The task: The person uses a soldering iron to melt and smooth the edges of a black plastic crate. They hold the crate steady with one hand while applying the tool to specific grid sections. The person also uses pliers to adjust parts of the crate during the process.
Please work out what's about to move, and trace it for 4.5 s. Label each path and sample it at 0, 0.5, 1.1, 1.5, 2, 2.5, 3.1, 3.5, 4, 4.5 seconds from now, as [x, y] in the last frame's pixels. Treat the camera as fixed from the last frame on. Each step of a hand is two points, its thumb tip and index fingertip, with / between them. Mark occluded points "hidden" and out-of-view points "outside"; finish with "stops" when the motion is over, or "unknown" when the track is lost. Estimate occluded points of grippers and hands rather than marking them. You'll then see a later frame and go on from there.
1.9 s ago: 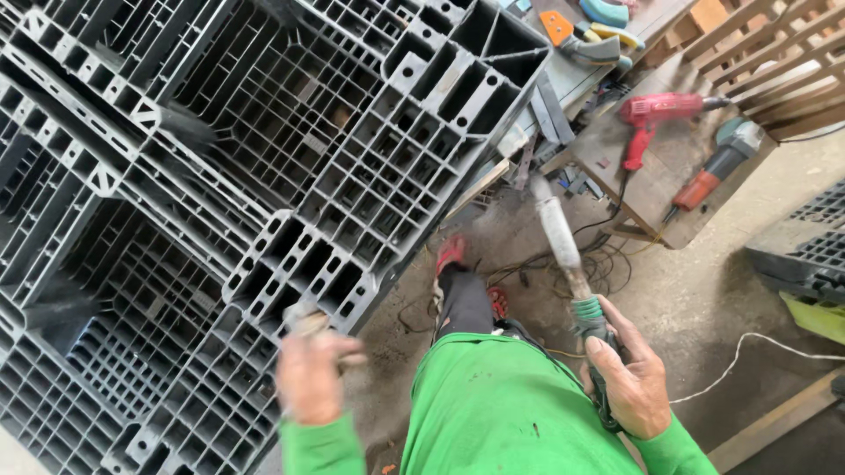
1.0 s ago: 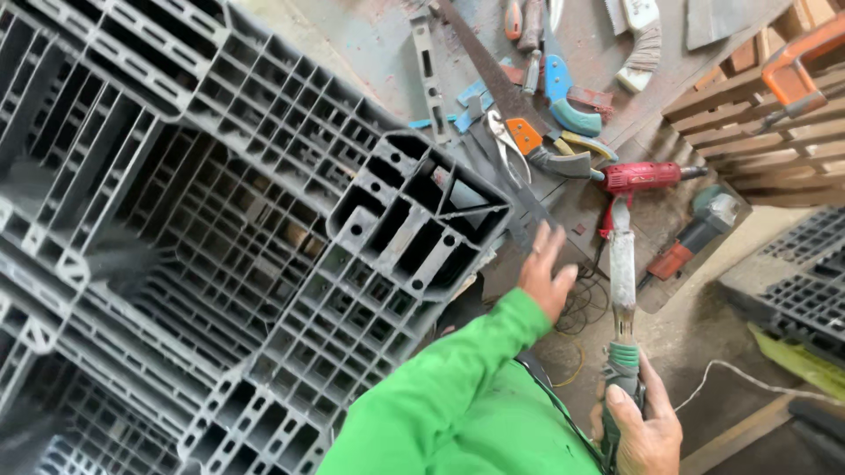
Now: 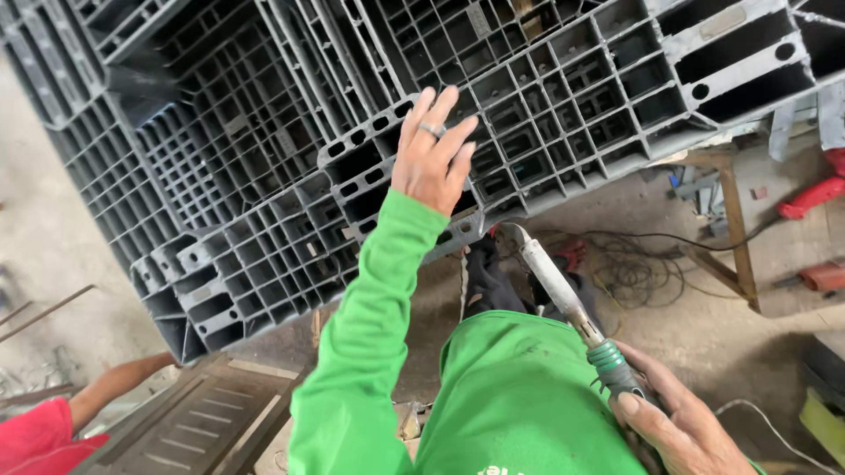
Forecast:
soldering iron with green handle: [597, 346] [554, 347] [531, 338] [497, 343] [484, 333] [475, 342] [468, 333] [472, 334] [476, 339] [477, 331]
left hand: [468, 147]/[470, 121] [494, 138]/[491, 100] [495, 136]/[499, 93] [498, 156]/[509, 112] [475, 200]/[510, 142] [474, 201]/[509, 142] [474, 202]/[509, 140] [473, 199]/[507, 140] [477, 195]/[512, 140] [475, 191]/[510, 136]
right hand: [631, 400]/[616, 353] [553, 398]/[574, 363] [512, 410]/[538, 363] [484, 399]/[498, 364] [473, 382]/[492, 380] [450, 403]/[469, 373] [440, 385]/[458, 358] [448, 384]/[471, 369] [454, 390]/[474, 374] [455, 384]/[473, 357]

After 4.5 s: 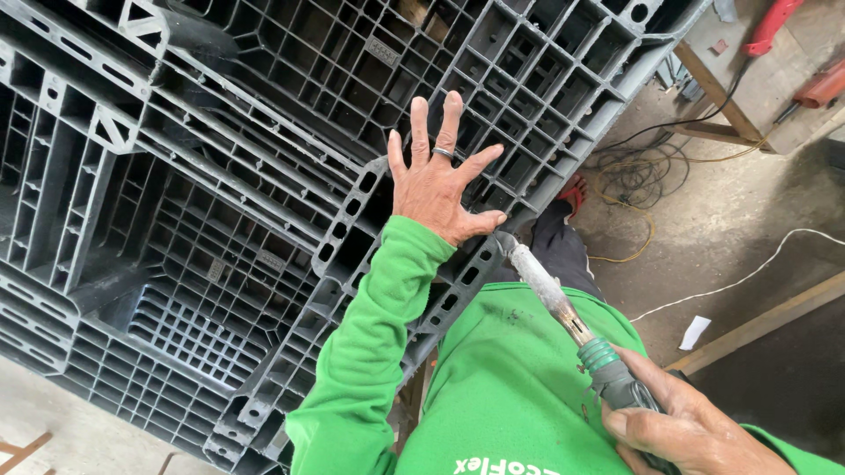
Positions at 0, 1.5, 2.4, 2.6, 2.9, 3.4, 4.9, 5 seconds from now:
soldering iron with green handle: [590, 348] [644, 282] [669, 278] [662, 284] [655, 287] [667, 283] [676, 252] [676, 241]
left hand: [497, 223]/[498, 156] [480, 166]/[470, 121] [443, 150]/[438, 115] [442, 148]/[438, 115] [443, 147]/[437, 114] [442, 140]/[437, 110] [439, 138]/[427, 105] [439, 138]/[427, 105]
right hand: [617, 422]/[600, 371] [732, 360]/[680, 284] [738, 304]/[694, 281] [726, 310]/[679, 286] [707, 314]/[659, 276] [719, 326]/[679, 271] [756, 306]/[691, 244] [769, 296]/[692, 230]

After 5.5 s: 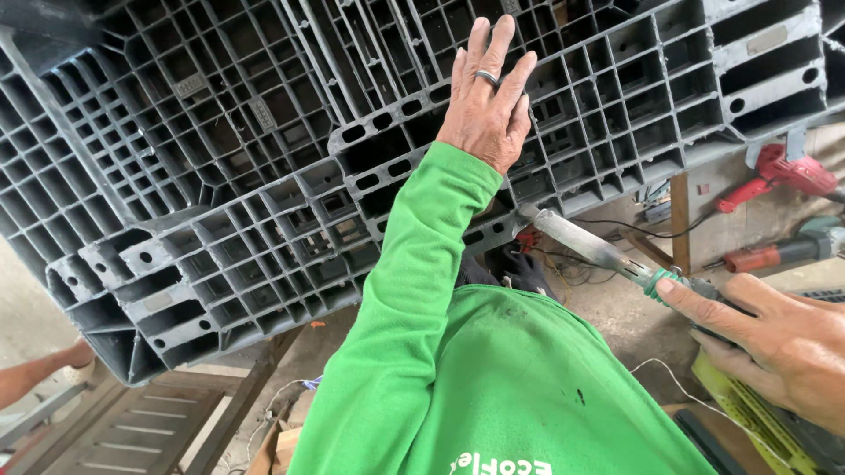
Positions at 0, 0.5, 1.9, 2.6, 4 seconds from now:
soldering iron with green handle: [652, 281] [654, 278] [600, 333] [584, 343] [557, 347]
right hand: [710, 342]/[663, 278] [714, 337]/[664, 272] [635, 362]/[600, 319] [610, 384]/[593, 337] [594, 389]/[566, 345]

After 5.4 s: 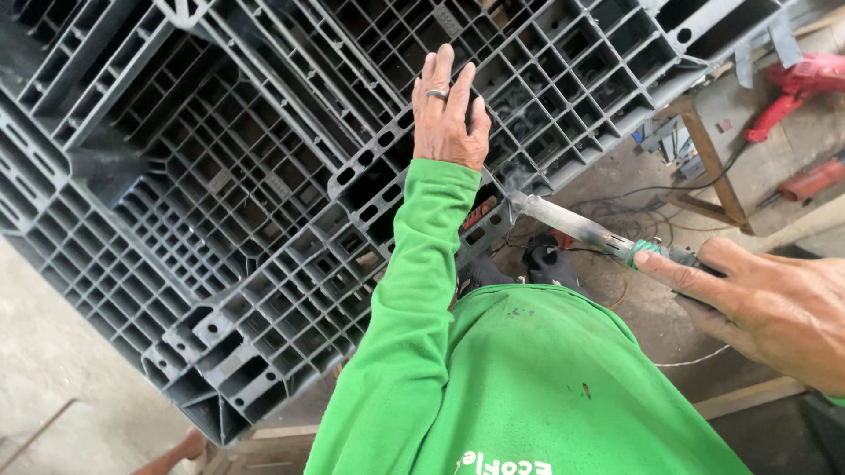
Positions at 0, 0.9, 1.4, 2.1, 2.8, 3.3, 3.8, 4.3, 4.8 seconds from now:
soldering iron with green handle: [634, 252] [628, 259] [651, 273] [614, 284] [776, 306] outside outside outside outside
left hand: [476, 99]/[468, 65] [474, 101]/[463, 64] [467, 96]/[458, 61] [461, 92]/[453, 57] [470, 87]/[474, 60] [563, 100]/[539, 64] [773, 89]/[793, 12] [751, 75]/outside [805, 27]/outside
right hand: [699, 316]/[636, 250] [694, 329]/[637, 254] [700, 333]/[685, 263] [667, 299]/[619, 272] [785, 370]/[778, 305] outside outside outside outside

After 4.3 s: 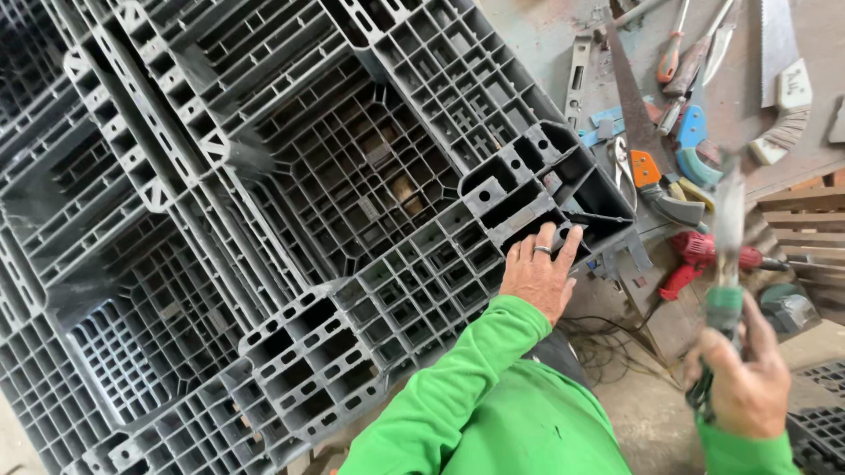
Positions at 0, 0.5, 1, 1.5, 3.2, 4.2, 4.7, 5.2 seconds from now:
soldering iron with green handle: [725, 290] [750, 118] [694, 52] [658, 68] hidden hidden hidden hidden
black plastic pallet crate: [218, 185] [218, 185] [218, 185] [218, 185] [319, 302] [307, 344] [304, 359] [308, 339]
left hand: [571, 284]/[578, 228] [601, 256]/[583, 208] [636, 247]/[587, 221] [635, 256]/[589, 229] [346, 426]/[330, 454] [387, 367]/[343, 375] [337, 406]/[329, 398] [356, 382]/[350, 371]
right hand: [706, 337]/[730, 297] [748, 165]/[760, 127] [695, 94]/[713, 59] [658, 124]/[666, 84] [532, 152]/[527, 146] unknown

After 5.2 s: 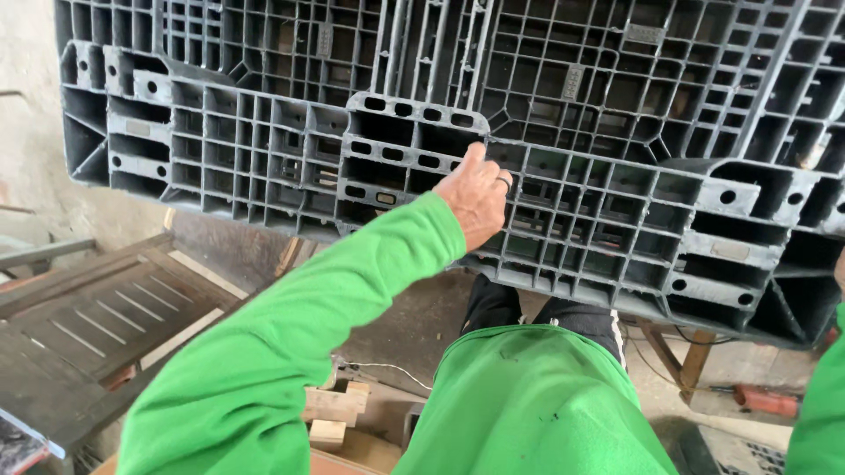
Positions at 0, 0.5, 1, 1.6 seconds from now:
black plastic pallet crate: [449, 125] [457, 117] [475, 108] [525, 88]
left hand: [487, 207]/[486, 192] [499, 175]/[496, 163] [489, 188]/[485, 180] [513, 188]/[511, 169]

